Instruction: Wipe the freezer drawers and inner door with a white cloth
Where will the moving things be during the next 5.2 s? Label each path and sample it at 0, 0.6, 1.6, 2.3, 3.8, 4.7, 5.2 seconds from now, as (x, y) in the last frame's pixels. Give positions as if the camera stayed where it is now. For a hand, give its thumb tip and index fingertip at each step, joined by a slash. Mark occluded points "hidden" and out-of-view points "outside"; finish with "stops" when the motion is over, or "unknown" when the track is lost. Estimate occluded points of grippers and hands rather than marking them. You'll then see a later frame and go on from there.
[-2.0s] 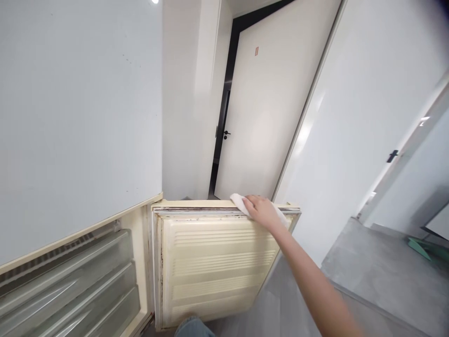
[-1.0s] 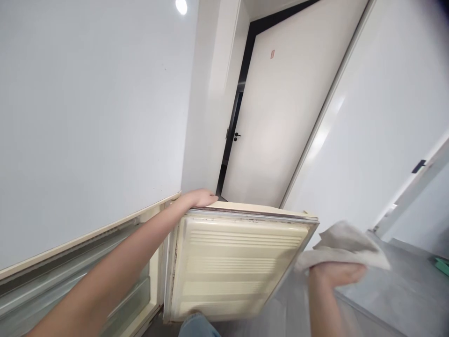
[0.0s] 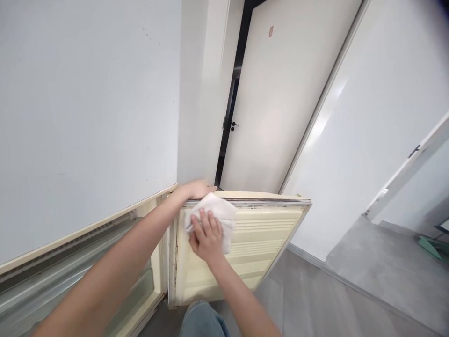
white cloth: (215, 216) (295, 225) (217, 243) (272, 239) (252, 244) (243, 250) (266, 237)
right hand: (195, 232)/(194, 216) (292, 224)/(307, 216) (203, 253)/(199, 239) (267, 236)/(282, 235) (242, 244)/(260, 244) (234, 255)/(239, 245) (260, 233)/(274, 234)

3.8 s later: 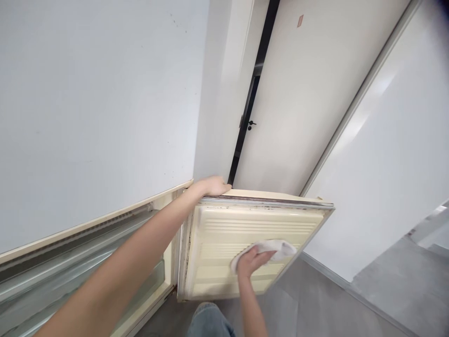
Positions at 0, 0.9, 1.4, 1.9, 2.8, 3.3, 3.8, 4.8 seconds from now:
white cloth: (267, 250) (256, 254) (283, 244) (207, 218) (299, 235) (221, 223) (247, 235) (198, 238)
right hand: (255, 248)/(276, 250) (246, 258)/(251, 249) (276, 239)/(293, 242) (187, 232)/(188, 216) (296, 234)/(312, 233) (201, 235)/(207, 220) (233, 243)/(236, 230) (184, 247)/(182, 232)

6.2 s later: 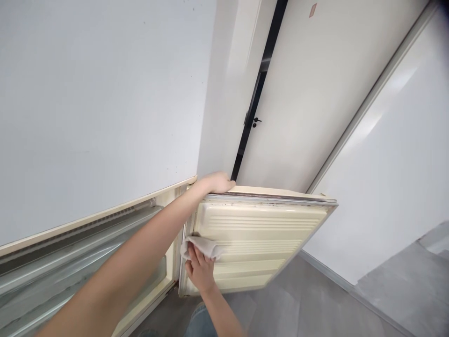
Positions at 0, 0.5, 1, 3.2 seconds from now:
white cloth: (202, 247) (260, 251) (284, 249) (197, 270)
right hand: (192, 259)/(189, 245) (249, 254)/(258, 243) (284, 249)/(294, 243) (190, 281)/(187, 272)

